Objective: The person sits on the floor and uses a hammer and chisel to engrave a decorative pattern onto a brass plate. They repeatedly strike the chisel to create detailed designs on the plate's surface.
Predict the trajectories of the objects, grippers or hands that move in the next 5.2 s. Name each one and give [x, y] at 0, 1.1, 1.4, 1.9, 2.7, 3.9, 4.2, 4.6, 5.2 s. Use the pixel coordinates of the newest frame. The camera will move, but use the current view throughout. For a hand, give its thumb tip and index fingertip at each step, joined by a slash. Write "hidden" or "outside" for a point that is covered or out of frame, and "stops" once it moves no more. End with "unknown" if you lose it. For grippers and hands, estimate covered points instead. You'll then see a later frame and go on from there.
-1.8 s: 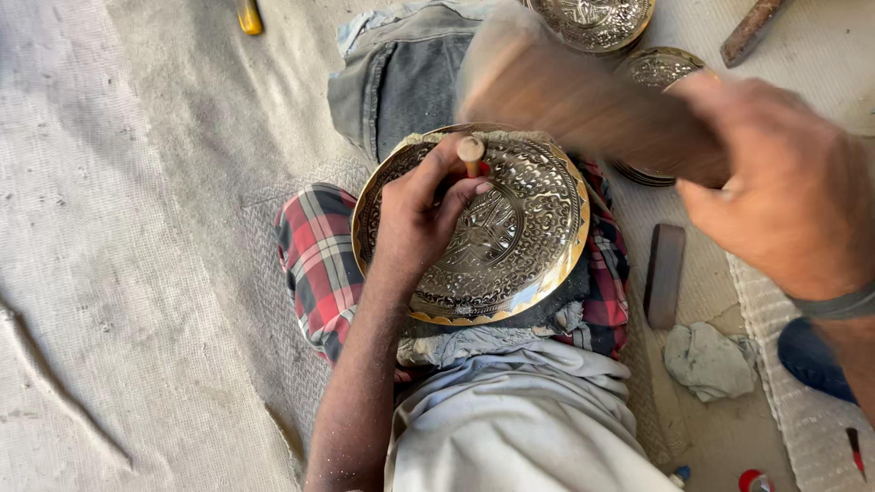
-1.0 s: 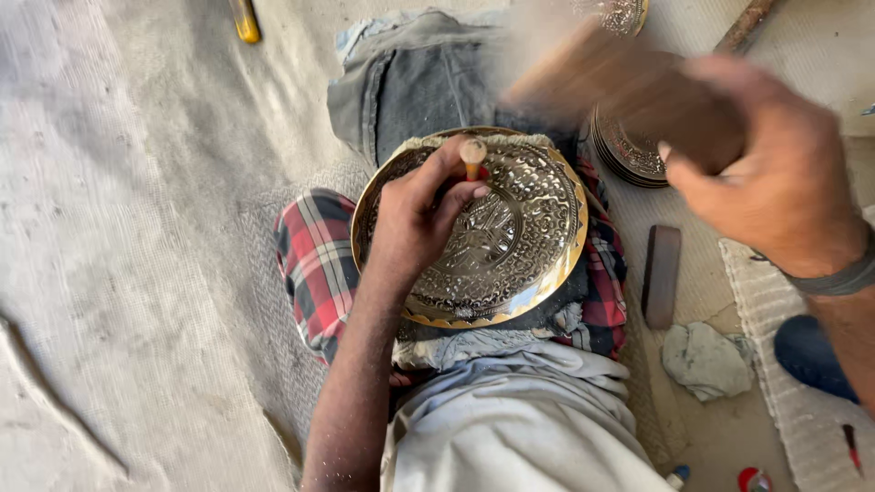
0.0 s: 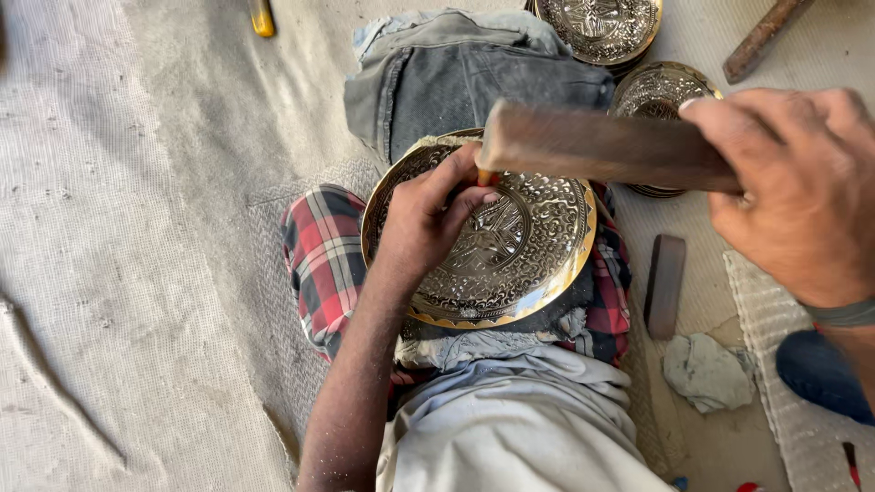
wooden mallet bar: [636, 150] [635, 138] [727, 103] [635, 156] [661, 106] [648, 130] [649, 145] [654, 172] [780, 149]
yellow-handled chisel with red band: [485, 178] [488, 176] [485, 177] [487, 175] [482, 167] [483, 169] [486, 169] [470, 161] [477, 157]
left hand: [491, 194]/[483, 146] [495, 199]/[489, 143] [492, 201]/[489, 145] [489, 195]/[488, 141] [490, 187]/[485, 132] [487, 191]/[489, 138] [491, 191]/[497, 136] [482, 181]/[478, 130] [489, 179]/[487, 115]
right hand: [704, 178]/[707, 99] [692, 173]/[705, 101] [684, 167]/[713, 104] [698, 185]/[708, 123] [702, 156]/[729, 76] [695, 198]/[695, 126] [687, 206]/[704, 130] [658, 226]/[685, 177] [666, 194]/[713, 149]

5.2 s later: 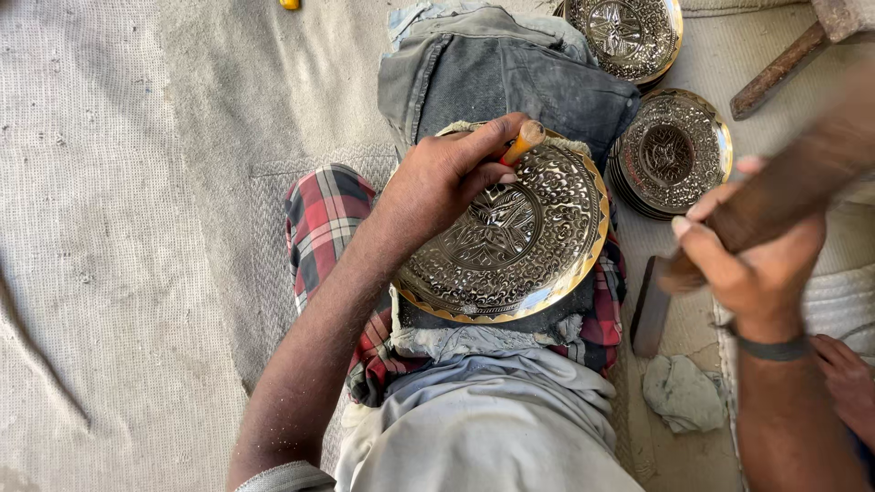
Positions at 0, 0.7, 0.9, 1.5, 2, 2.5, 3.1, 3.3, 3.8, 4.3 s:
wooden mallet bar: [786, 184] [801, 155] [783, 134] [761, 129] [645, 181] [662, 210] [657, 174] [657, 173] [750, 144] [702, 169]
yellow-handled chisel with red band: [510, 156] [521, 158] [517, 153] [518, 156] [520, 160] [522, 164] [528, 160] [530, 159] [527, 158] [523, 159]
left hand: [518, 179]/[526, 116] [522, 181]/[531, 122] [519, 181]/[525, 123] [518, 179]/[527, 123] [516, 180]/[529, 127] [523, 187]/[534, 131] stops
right hand: [677, 215]/[725, 179] [690, 208]/[736, 166] [699, 215]/[731, 152] [687, 230]/[718, 165] [685, 235]/[724, 168] [633, 271]/[669, 231] [697, 229]/[733, 175] [692, 229]/[729, 174] [704, 235]/[739, 172] [695, 230]/[738, 186]

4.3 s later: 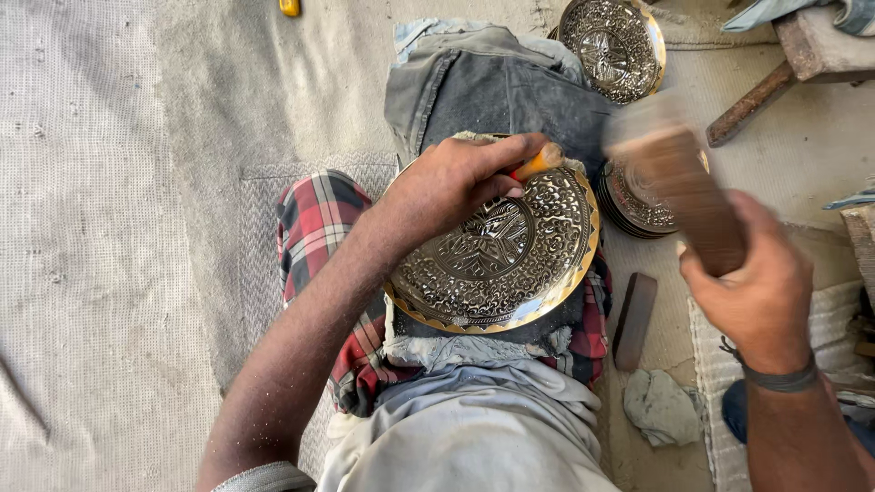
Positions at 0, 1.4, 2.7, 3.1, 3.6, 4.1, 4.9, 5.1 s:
wooden mallet bar: [686, 191] [637, 172] [662, 170] [715, 147] [660, 180] [818, 184] [652, 260] [737, 258]
yellow-handled chisel with red band: [526, 169] hidden [510, 177] [513, 174] [514, 173] [510, 167] [557, 192] [557, 197]
left hand: [528, 192]/[544, 140] [498, 189]/[485, 142] [511, 198]/[514, 148] [516, 199]/[519, 145] [518, 195]/[522, 140] [510, 196]/[511, 139] [549, 207]/[590, 173] [549, 209]/[589, 180]
right hand: [678, 247]/[718, 209] [724, 224]/[714, 138] [696, 232]/[732, 166] [697, 236]/[725, 160] [700, 237]/[735, 170] [701, 208]/[764, 164] [608, 302]/[645, 281] [631, 289]/[684, 260]

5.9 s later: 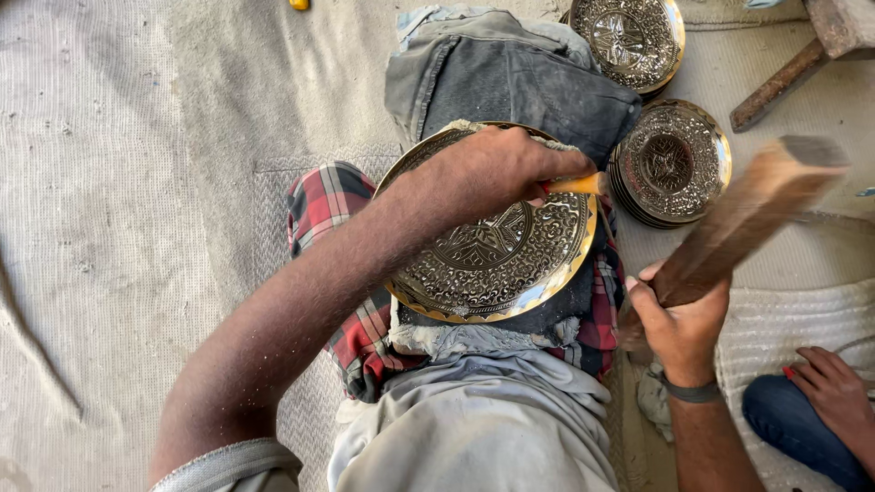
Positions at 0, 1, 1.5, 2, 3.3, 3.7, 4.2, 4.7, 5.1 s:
wooden mallet bar: [731, 232] [753, 192] [648, 209] [734, 195] [529, 124] [537, 127] [568, 160] [586, 126] [587, 149]
yellow-handled chisel with red band: [561, 186] [542, 183] [538, 183] [524, 183] [443, 167] [448, 169] [452, 168] [457, 167] [427, 167]
left hand: [553, 196]/[595, 165] [534, 203]/[571, 159] [527, 201]/[555, 155] [520, 203]/[547, 149] [456, 180]/[436, 162] [456, 183]/[438, 167] [462, 186]/[445, 166] [473, 187]/[452, 157] [472, 189]/[459, 162]
right hand: [635, 280]/[673, 253] [646, 264]/[683, 232] [663, 260]/[699, 213] [660, 256]/[699, 209] [642, 189]/[579, 93] [651, 198]/[590, 106] [686, 200]/[624, 113] [676, 215]/[636, 114] [686, 212]/[657, 123]

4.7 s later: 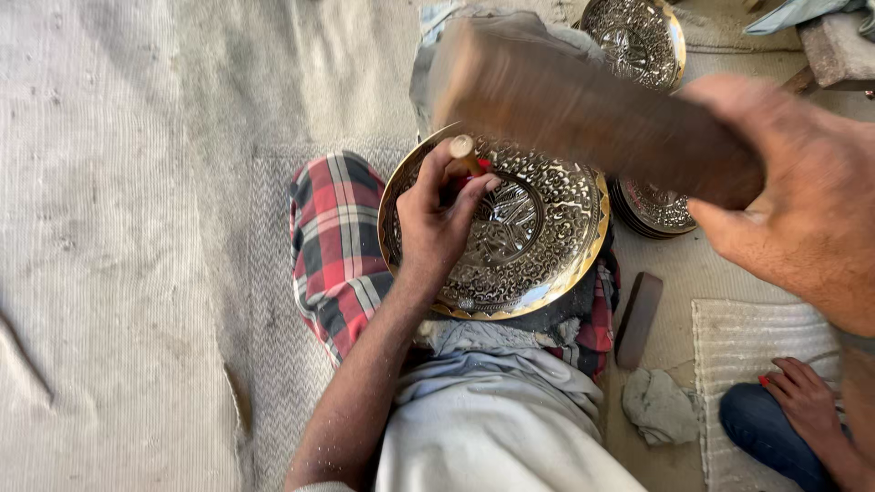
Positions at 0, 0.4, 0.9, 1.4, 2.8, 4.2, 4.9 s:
wooden mallet bar: [608, 123] [606, 147] [639, 151] [629, 211] [651, 192] [650, 199] [656, 188]
yellow-handled chisel with red band: [469, 163] [441, 161] [400, 158] [406, 85] [526, 185] [529, 178] [526, 176]
large engraved brass plate: [494, 220] [494, 220] [494, 220] [503, 229] [522, 216] stops
left hand: [484, 183]/[465, 153] [483, 185]/[472, 158] [426, 165]/[387, 136] [420, 92]/[381, 58] [525, 202]/[531, 152] [523, 197]/[537, 147] [523, 199]/[540, 146]
right hand: [692, 213]/[660, 112] [700, 212]/[679, 122] [647, 218]/[677, 147] [580, 259]/[614, 227] [688, 239]/[707, 168] [684, 260]/[708, 193] [678, 243]/[720, 177]

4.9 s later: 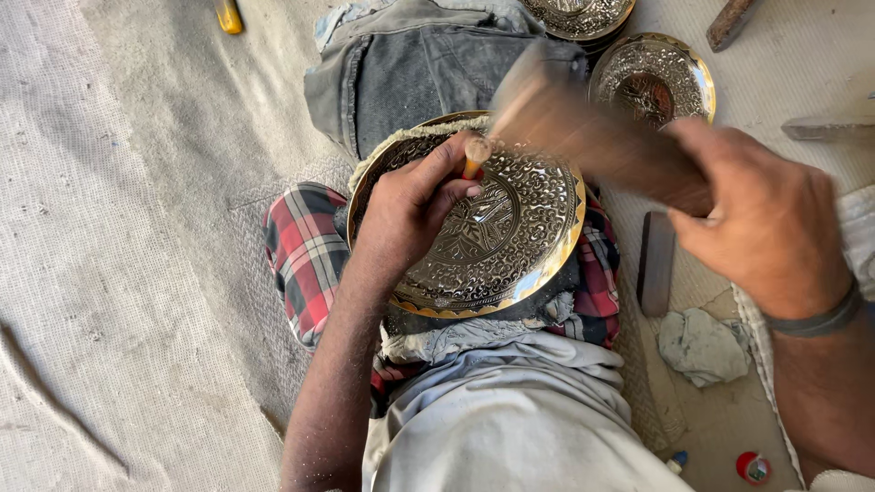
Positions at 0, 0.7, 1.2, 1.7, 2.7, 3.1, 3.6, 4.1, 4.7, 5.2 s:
wooden mallet bar: [615, 141] [624, 149] [628, 118] [754, 102] [704, 119] [616, 155] [689, 113] [619, 142] [748, 117] [681, 127]
yellow-handled chisel with red band: [470, 169] [469, 165] [472, 160] [474, 165] [472, 169] [473, 163] [484, 157] stops
left hand: [476, 192]/[473, 134] [478, 186]/[468, 132] [480, 189]/[469, 130] [482, 189]/[472, 138] [482, 190]/[479, 136] [482, 184]/[482, 129] [488, 183]/[489, 121] [490, 182]/[492, 123] stops
right hand: [659, 194]/[682, 111] [658, 195]/[678, 132] [652, 175]/[668, 150] [661, 169]/[693, 116] [653, 196]/[682, 120] [662, 210]/[678, 138] [654, 184]/[689, 146] [645, 204]/[672, 145] [650, 185]/[698, 143] [650, 194]/[682, 148]

